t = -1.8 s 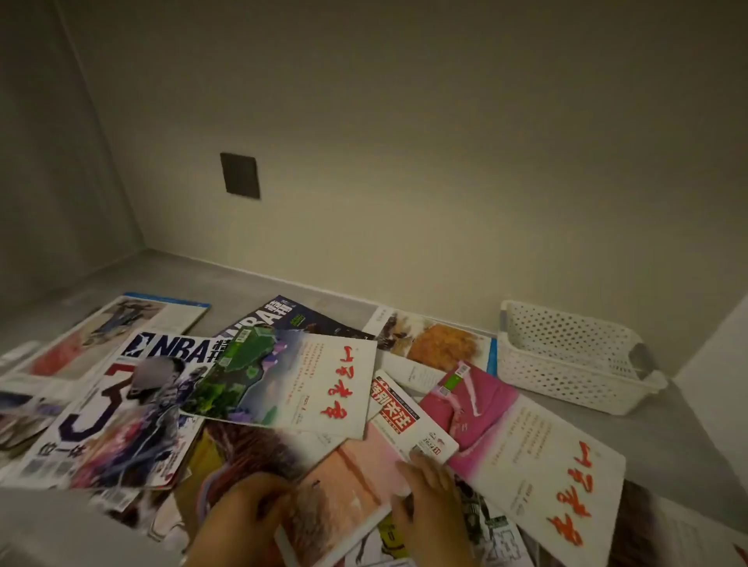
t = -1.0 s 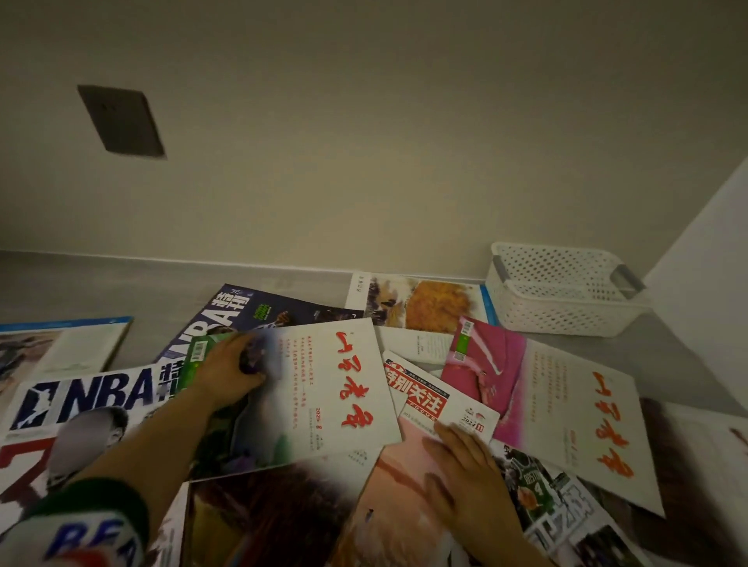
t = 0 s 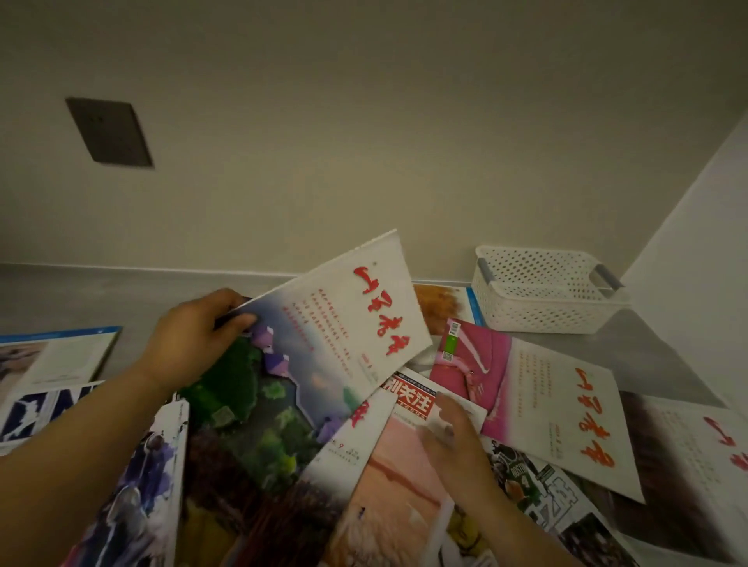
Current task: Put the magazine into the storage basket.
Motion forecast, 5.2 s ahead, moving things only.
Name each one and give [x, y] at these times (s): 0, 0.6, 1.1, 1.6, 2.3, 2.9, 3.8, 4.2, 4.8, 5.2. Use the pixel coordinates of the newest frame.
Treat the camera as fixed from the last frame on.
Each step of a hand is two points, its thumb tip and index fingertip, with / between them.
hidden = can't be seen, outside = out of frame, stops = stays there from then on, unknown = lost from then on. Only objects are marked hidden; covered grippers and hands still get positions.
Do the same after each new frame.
magazine with green lotus pond cover: [306, 357] [551, 250] [581, 192] [536, 225] [535, 222] [555, 222] stops
magazine with autumn forest cover: [298, 509] [298, 509] [298, 509] [298, 509] [298, 509] [298, 509] [273, 465] [285, 455] [436, 319] [577, 222]
left hand: [247, 310]/[249, 309] [453, 281]/[449, 253] [520, 208]/[512, 210] [488, 235]/[483, 233] [486, 240]/[478, 236] [360, 412]/[370, 410] [282, 532]/[245, 441] [259, 429]/[224, 393] [346, 310]/[357, 309] [493, 228]/[487, 231]
right hand: [415, 425]/[423, 392] [587, 302]/[588, 305] [633, 221]/[624, 214] [576, 252]/[575, 258] [595, 246]/[591, 236] [512, 357]/[503, 355] [355, 399]/[371, 379] [365, 379]/[365, 374] [486, 348]/[473, 326] [612, 263]/[597, 248]

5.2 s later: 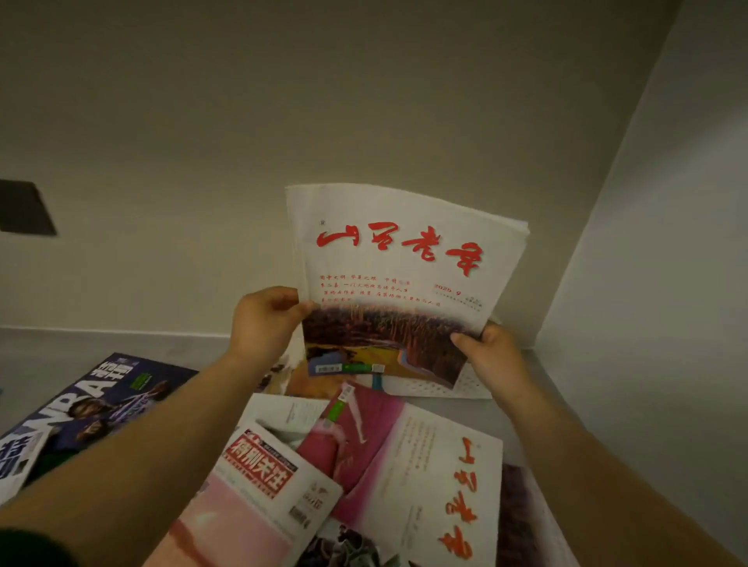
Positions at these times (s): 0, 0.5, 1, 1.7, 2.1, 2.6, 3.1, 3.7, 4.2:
magazine with autumn forest cover: [395, 292] [456, 271] [446, 293] [444, 284] [453, 233] stops
Special Focus magazine with pink field cover: [240, 514] [240, 514] [240, 514] [240, 514] [240, 514] [240, 514] [232, 561] [259, 517] [413, 345]
left hand: [312, 298]/[312, 300] [391, 271]/[386, 268] [392, 297]/[390, 296] [390, 305]/[375, 282] [348, 406]/[353, 392] [180, 560]/[182, 497] [231, 517]/[208, 448] [219, 442]/[220, 446] [341, 318]/[346, 301]
right hand: [450, 331]/[444, 314] [495, 299]/[492, 290] [480, 312]/[478, 308] [481, 310]/[492, 284] [465, 386]/[476, 353] outside outside/[312, 540] [319, 547]/[334, 514] [456, 389]/[448, 383]

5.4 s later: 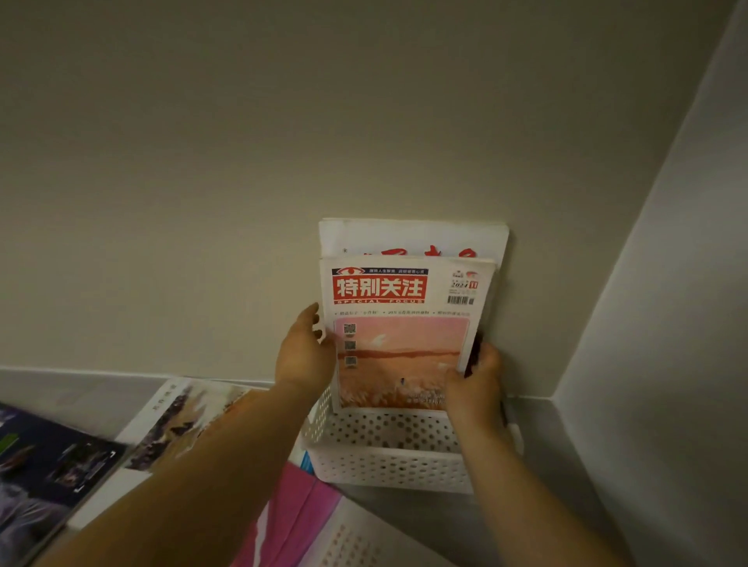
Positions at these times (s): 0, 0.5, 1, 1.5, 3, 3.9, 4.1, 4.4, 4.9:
magazine with pink lake cover: [327, 528] [327, 528] [327, 528] outside [315, 526] [394, 337] [396, 337] [393, 325] [382, 329]
left hand: [335, 324]/[325, 300] [327, 321]/[331, 325] [305, 388]/[302, 351] outside/[229, 522] [135, 513]/[155, 489] [320, 356]/[329, 348] [328, 344]/[333, 339] [328, 327]/[322, 300] [338, 337]/[334, 303]
right hand: [443, 363]/[466, 338] [437, 361]/[448, 323] [457, 393]/[477, 355] outside outside/[441, 551] [473, 343]/[467, 335] [472, 344]/[467, 335] [471, 333]/[510, 314] [447, 352]/[468, 314]

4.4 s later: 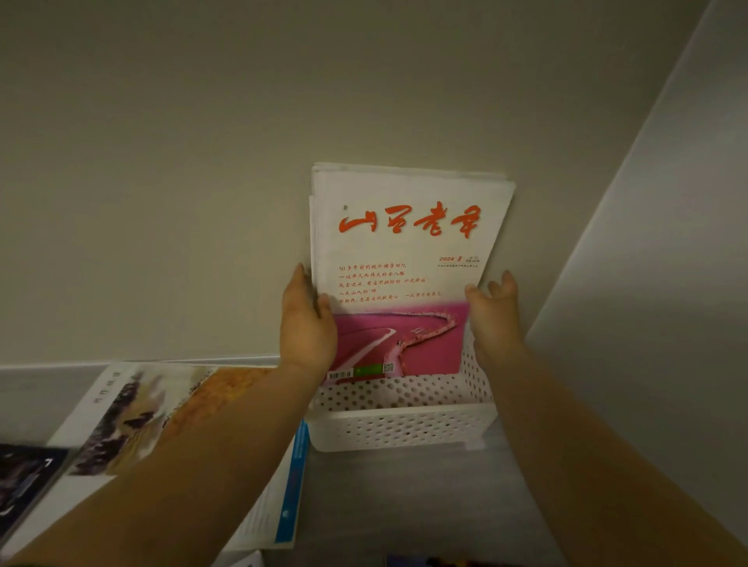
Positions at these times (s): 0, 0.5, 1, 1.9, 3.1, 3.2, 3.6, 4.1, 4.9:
magazine with pink lake cover: [403, 281] [399, 283] [366, 392] [366, 392] [366, 392] [366, 392] [366, 392] hidden hidden
white NBA magazine with four players: outside outside outside outside [431, 236] [429, 252] [418, 304] [405, 290] [401, 292]
left hand: [321, 289]/[309, 260] [332, 299]/[322, 263] outside outside [286, 151]/[275, 121] [301, 185]/[294, 159] [336, 262]/[324, 243] [326, 280]/[320, 241] [291, 378]/[286, 330]
right hand: [466, 288]/[498, 268] [445, 308]/[461, 270] [370, 523]/[398, 439] outside [511, 304]/[510, 287] [500, 310]/[499, 293] [475, 333]/[475, 319] [451, 314]/[463, 278] [467, 355]/[502, 304]

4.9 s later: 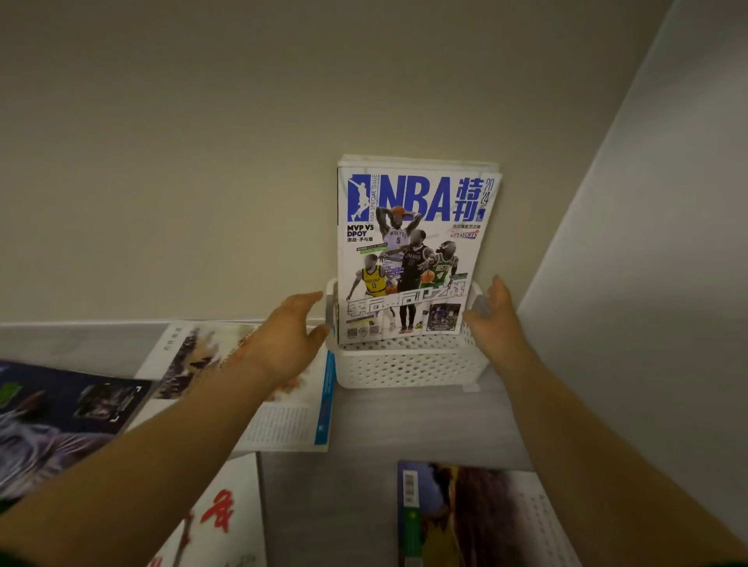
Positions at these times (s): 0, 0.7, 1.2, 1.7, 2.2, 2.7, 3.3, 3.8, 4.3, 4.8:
magazine with autumn forest cover: [491, 520] outside outside [534, 466] [483, 271] [433, 241] [413, 256] stops
left hand: [325, 322]/[319, 288] [426, 495]/[421, 437] [443, 510]/[443, 516] [408, 435]/[407, 458] [369, 292]/[373, 269] [354, 277]/[357, 269] [356, 282]/[334, 246] [362, 281]/[353, 244] [349, 294]/[321, 262] [150, 534]/[174, 500]
right hand: [460, 308]/[490, 270] outside/[563, 549] outside [573, 539]/[577, 497] [550, 315]/[552, 280] [490, 263]/[484, 248] [467, 275]/[492, 247] [451, 285]/[458, 248] [470, 299]/[477, 264] [372, 427]/[373, 390]

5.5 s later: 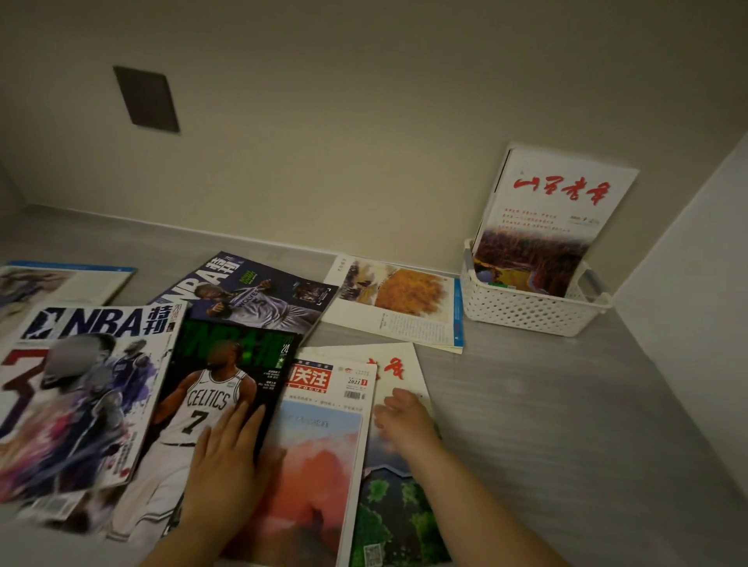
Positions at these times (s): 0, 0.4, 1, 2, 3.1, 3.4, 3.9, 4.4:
Special Focus magazine with red sunset cover: [310, 468] [311, 457] [316, 456] [533, 264] [515, 252] [514, 249] [523, 247] [523, 247]
left hand: [276, 432]/[260, 393] [271, 448]/[257, 397] [279, 432]/[259, 396] [480, 247]/[480, 241] [490, 226]/[488, 226] [485, 230]/[480, 225] [387, 302]/[398, 301] [85, 416]/[76, 394]
right hand: [373, 407]/[385, 388] [347, 393]/[343, 386] [356, 398]/[356, 371] [617, 236]/[608, 220] [584, 226]/[582, 220] [579, 231]/[601, 218] [514, 281]/[522, 260] [250, 364]/[248, 345]

